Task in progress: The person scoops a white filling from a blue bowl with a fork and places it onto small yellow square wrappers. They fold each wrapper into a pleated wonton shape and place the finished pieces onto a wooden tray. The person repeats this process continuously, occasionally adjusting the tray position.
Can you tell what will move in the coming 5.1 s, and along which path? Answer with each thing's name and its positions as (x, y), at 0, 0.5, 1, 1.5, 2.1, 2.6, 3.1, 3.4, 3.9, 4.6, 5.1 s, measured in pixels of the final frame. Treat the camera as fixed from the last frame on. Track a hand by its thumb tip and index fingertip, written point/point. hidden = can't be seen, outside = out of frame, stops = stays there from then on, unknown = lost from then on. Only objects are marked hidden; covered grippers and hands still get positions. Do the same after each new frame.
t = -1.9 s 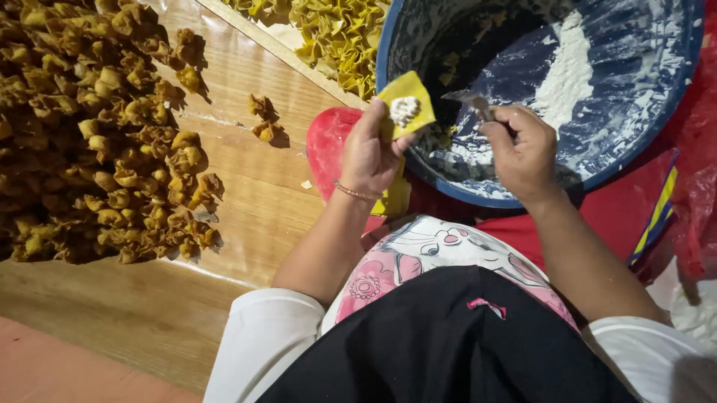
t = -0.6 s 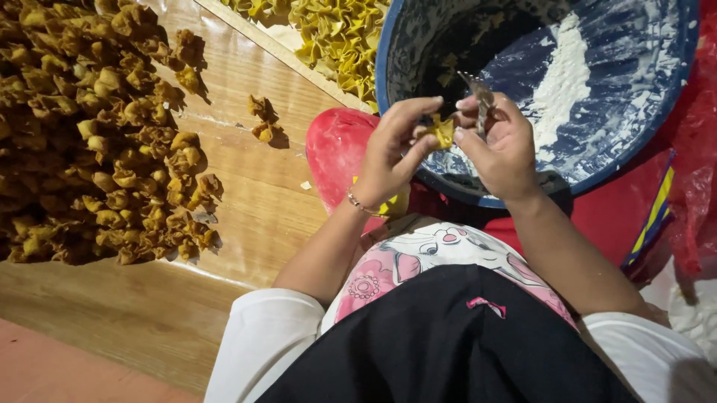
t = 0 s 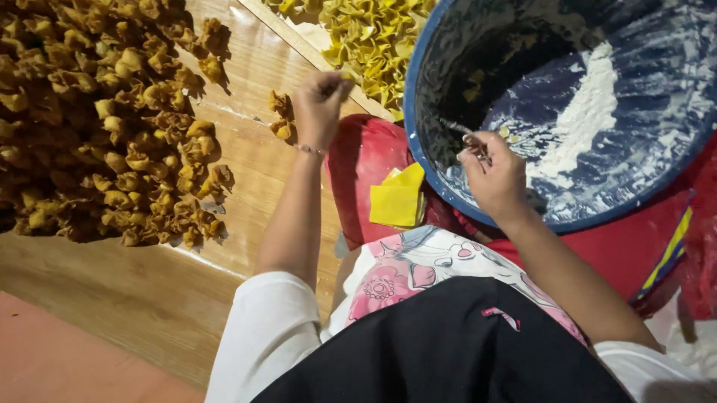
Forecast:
metal fork: (467, 137) (465, 140) (465, 142) (512, 132) (600, 140) (540, 129) (418, 151) (419, 156) (427, 155) (565, 65) (515, 84)
yellow wonton wrapper: (394, 204) (394, 204) (394, 204) (410, 199) (407, 194) (393, 175) (401, 170) (343, 157) (391, 145) stops
left hand: (349, 82)/(350, 82) (323, 38)/(322, 37) (324, 22)/(329, 14) (406, 208)/(401, 195) (410, 205)/(411, 202) (380, 169)/(382, 173) (396, 173)/(396, 171) (323, 154)/(328, 151) (370, 133)/(381, 133) (378, 134)/(393, 134) (382, 136)/(394, 138)
right hand: (464, 153)/(469, 138) (467, 151)/(471, 138) (467, 151)/(468, 140) (525, 144)/(523, 140) (615, 166)/(624, 158) (566, 141)/(549, 148) (418, 173)/(428, 153) (417, 175)/(426, 156) (442, 157)/(440, 157) (580, 98)/(572, 84) (533, 102)/(524, 89)

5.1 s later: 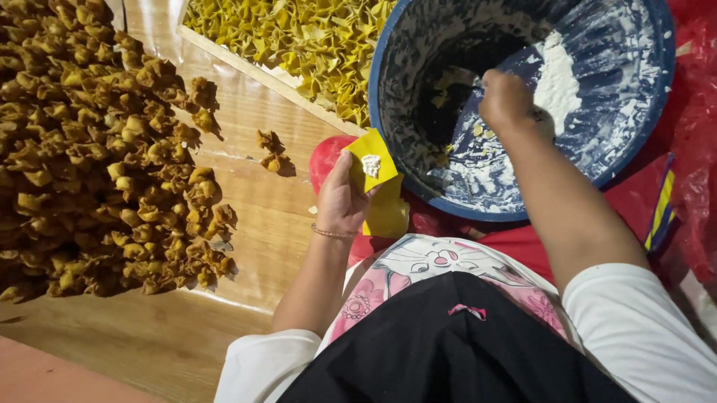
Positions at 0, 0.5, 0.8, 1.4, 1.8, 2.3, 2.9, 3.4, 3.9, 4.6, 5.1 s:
metal fork: (475, 83) (456, 104) (445, 101) (444, 127) (484, 115) (499, 119) (489, 129) (489, 110) (490, 108) (443, 132) (443, 127)
yellow wonton wrapper: (370, 160) (369, 162) (377, 143) (409, 117) (409, 117) (441, 130) (439, 144) (433, 152) (413, 149) (286, 82) (290, 59)
left hand: (350, 150)/(361, 150) (344, 155)/(357, 155) (353, 138)/(364, 135) (379, 108)/(395, 110) (377, 112)/(397, 101) (429, 171)/(423, 117) (430, 149)/(430, 142) (427, 154)/(425, 115) (414, 148)/(413, 139) (289, 84)/(287, 83) (293, 79)/(298, 79)
right hand: (495, 96)/(485, 86) (469, 114)/(463, 112) (467, 121)/(458, 114) (468, 140)/(459, 135) (464, 136)/(470, 119) (463, 130)/(465, 129) (444, 144)/(457, 125) (452, 138)/(459, 116) (455, 131)/(462, 123) (450, 140)/(449, 129) (450, 137)/(452, 124)

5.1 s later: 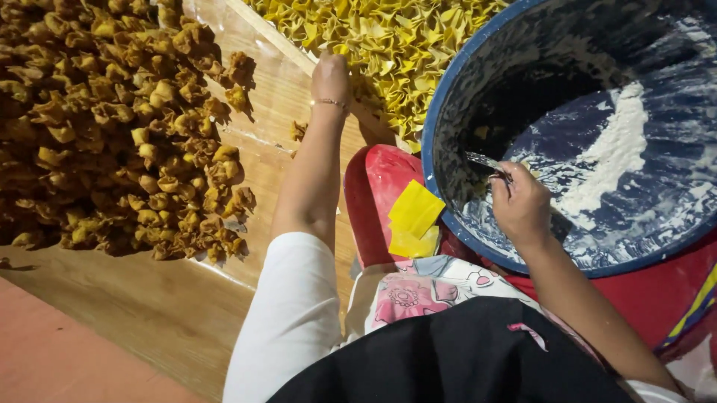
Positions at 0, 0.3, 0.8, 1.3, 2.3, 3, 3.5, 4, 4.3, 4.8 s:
metal fork: (492, 166) (496, 165) (552, 152) (594, 180) (478, 178) (464, 186) (447, 198) (471, 189) (473, 205) (496, 204)
yellow wonton wrapper: (416, 208) (416, 208) (416, 208) (410, 206) (414, 187) (376, 168) (421, 177) (411, 173) (442, 196) (456, 196)
left hand: (338, 73)/(344, 75) (350, 77)/(351, 82) (415, 226)/(418, 219) (411, 239)/(413, 236) (417, 210)/(418, 208) (346, 178)/(360, 171) (395, 184)/(401, 188) (381, 182)/(396, 186) (417, 196)/(432, 192) (450, 212)/(451, 204)
right hand: (498, 178)/(502, 164) (499, 175)/(504, 164) (542, 169)/(550, 157) (558, 183)/(560, 181) (461, 200)/(469, 190) (452, 213)/(458, 200) (466, 211)/(456, 199) (481, 203)/(482, 193) (462, 210)/(470, 203) (465, 211)/(477, 196)

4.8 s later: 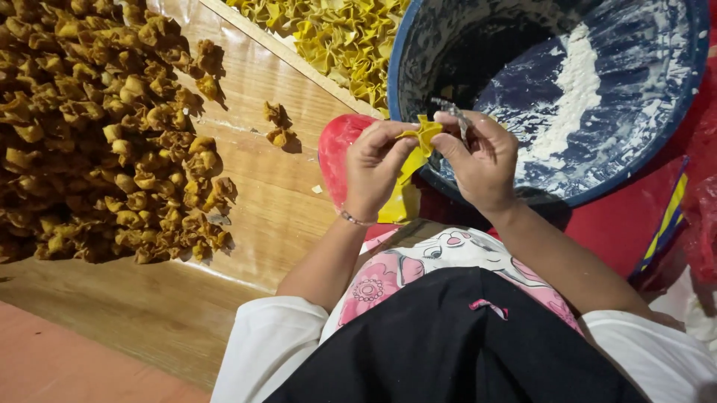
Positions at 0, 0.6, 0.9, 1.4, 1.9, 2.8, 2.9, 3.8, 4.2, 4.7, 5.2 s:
metal fork: (459, 121) (477, 102) (475, 93) (494, 89) (500, 83) (559, 97) (575, 95) (462, 96) (443, 112) (509, 61) (579, 79)
yellow wonton wrapper: (426, 134) (429, 131) (414, 122) (286, 40) hidden hidden hidden hidden hidden hidden hidden
yellow wonton wrapper: (404, 157) (404, 157) (404, 157) (404, 157) (404, 157) (394, 145) (395, 146) (415, 98) (412, 95) (403, 94) (403, 100)
left hand: (418, 139)/(418, 129) (433, 141)/(438, 110) (420, 126)/(421, 116) (287, 44)/(289, 42) (294, 26)/(302, 33) (419, 161)/(416, 160) (417, 162)/(415, 161) (388, 83)/(403, 72) (383, 80)/(395, 90) (372, 79)/(387, 96) (374, 88)/(390, 103)
right hand: (431, 134)/(441, 117) (442, 117)/(454, 105) (446, 109)/(451, 102) (475, 99)/(478, 92) (481, 94)/(484, 85) (544, 121)/(563, 111) (556, 118)/(582, 109) (474, 116)/(472, 105) (459, 125)/(452, 114) (520, 87)/(515, 80) (557, 116)/(577, 106)

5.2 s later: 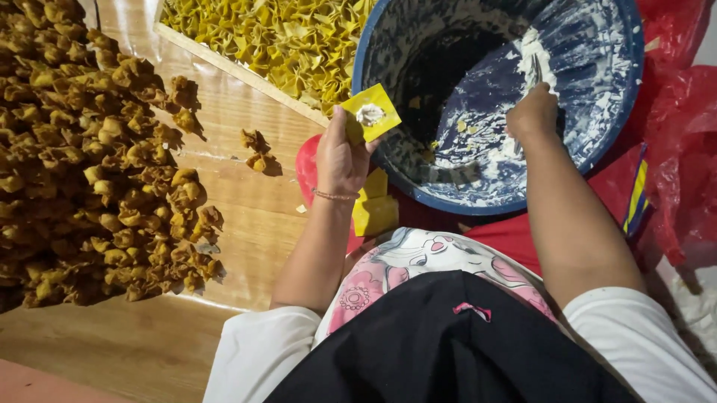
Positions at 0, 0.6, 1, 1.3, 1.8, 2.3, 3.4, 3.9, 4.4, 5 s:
metal fork: (536, 76) (420, 106) (410, 120) (423, 112) (440, 102) (441, 111) (429, 114) stops
yellow wonton wrapper: (370, 113) (376, 109) (371, 109) (382, 110) (407, 113) (409, 125) (304, 101) hidden hidden hidden
left hand: (338, 105)/(355, 117) (342, 108)/(359, 107) (332, 110)/(354, 107) (345, 111)/(362, 112) (391, 135)/(385, 111) (396, 133)/(401, 123) (306, 104)/(301, 98) (259, 65)/(267, 72) (271, 78)/(268, 54) (262, 80)/(253, 65)
right hand: (520, 113)/(537, 102) (439, 124)/(433, 117) (436, 129)/(427, 127) (420, 125)/(422, 115) (418, 120)/(422, 118) (416, 127)/(430, 109) (432, 137)/(437, 115) (433, 130)/(436, 111) stops

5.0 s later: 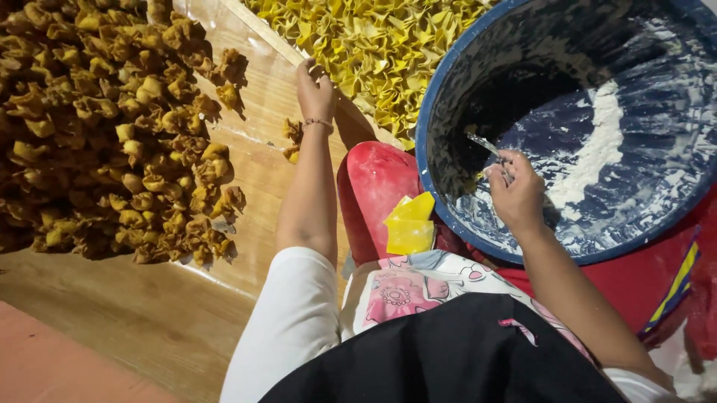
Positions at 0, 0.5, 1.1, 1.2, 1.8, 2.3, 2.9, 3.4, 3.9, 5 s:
metal fork: (491, 150) (489, 154) (489, 155) (489, 158) (495, 161) (502, 157) (558, 143) outside outside hidden
wooden tray of yellow wontons: (367, 52) (359, 48) (352, 30) (347, 29) (333, 17) (323, 4) outside outside stops
left hand: (321, 77)/(314, 59) (365, 112)/(356, 120) (357, 97)/(346, 105) (349, 95)/(339, 104) (332, 84)/(320, 97) (321, 74)/(313, 84) outside outside outside outside/(711, 56)
right hand: (490, 170)/(498, 153) (487, 171)/(495, 155) (491, 175)/(494, 159) (492, 176)/(496, 160) (497, 176)/(504, 163) (503, 171)/(508, 161) (564, 153)/(556, 143) outside outside outside

